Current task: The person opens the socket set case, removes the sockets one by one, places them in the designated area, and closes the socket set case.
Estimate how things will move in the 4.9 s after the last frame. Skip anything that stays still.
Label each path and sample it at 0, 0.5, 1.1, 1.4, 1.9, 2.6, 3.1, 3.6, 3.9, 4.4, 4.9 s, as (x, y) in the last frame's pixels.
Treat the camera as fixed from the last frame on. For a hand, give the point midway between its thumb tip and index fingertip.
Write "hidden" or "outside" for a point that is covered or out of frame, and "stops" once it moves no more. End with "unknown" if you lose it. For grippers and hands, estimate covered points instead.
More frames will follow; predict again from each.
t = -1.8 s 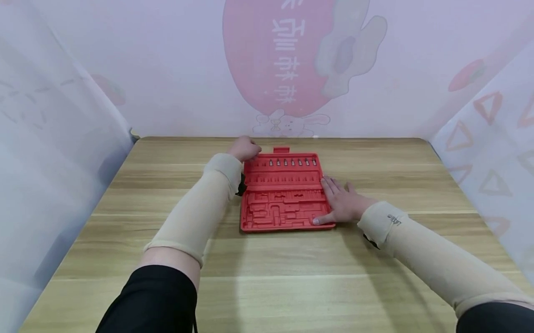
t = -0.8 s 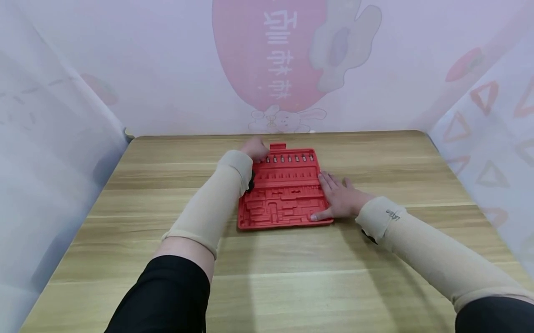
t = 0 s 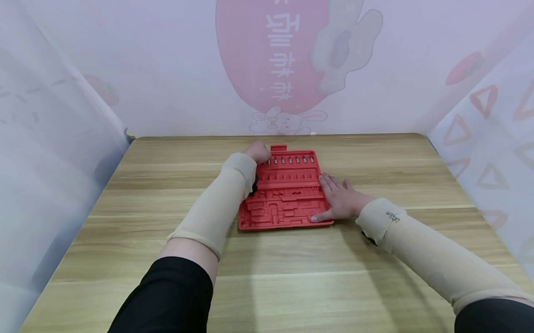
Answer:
small silver socket: (270, 161) (269, 160) (262, 156) (257, 156) (245, 155) (228, 160) (223, 165) (223, 168) stops
left hand: (257, 157) (257, 154) (251, 150) (247, 150) (236, 150) (220, 154) (214, 159) (214, 162) stops

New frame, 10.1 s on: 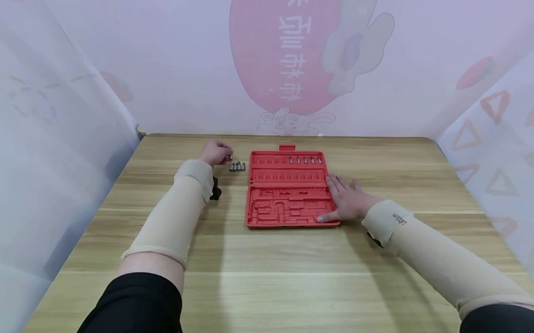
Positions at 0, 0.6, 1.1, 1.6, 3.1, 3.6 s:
small silver socket: (229, 156) (224, 166) (226, 168) (226, 168) (227, 168) hidden
left hand: (224, 151) (218, 161) (218, 162) (218, 163) (236, 144) (264, 145)

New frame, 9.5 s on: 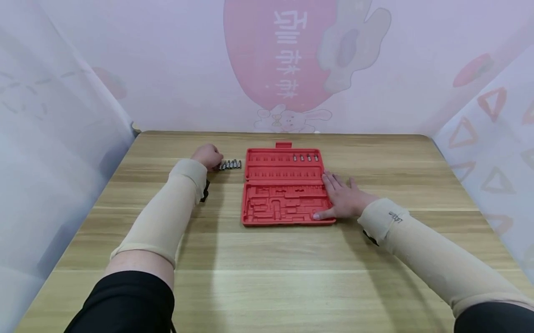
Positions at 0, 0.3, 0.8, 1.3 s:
left hand: (211, 160) (215, 151) (256, 144) (280, 151)

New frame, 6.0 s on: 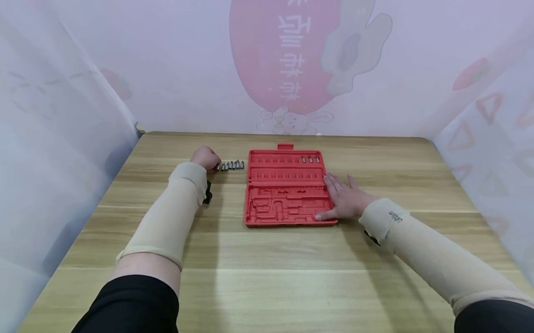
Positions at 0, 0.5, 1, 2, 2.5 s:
left hand: (210, 162) (210, 164) (210, 164) (221, 149) (256, 146)

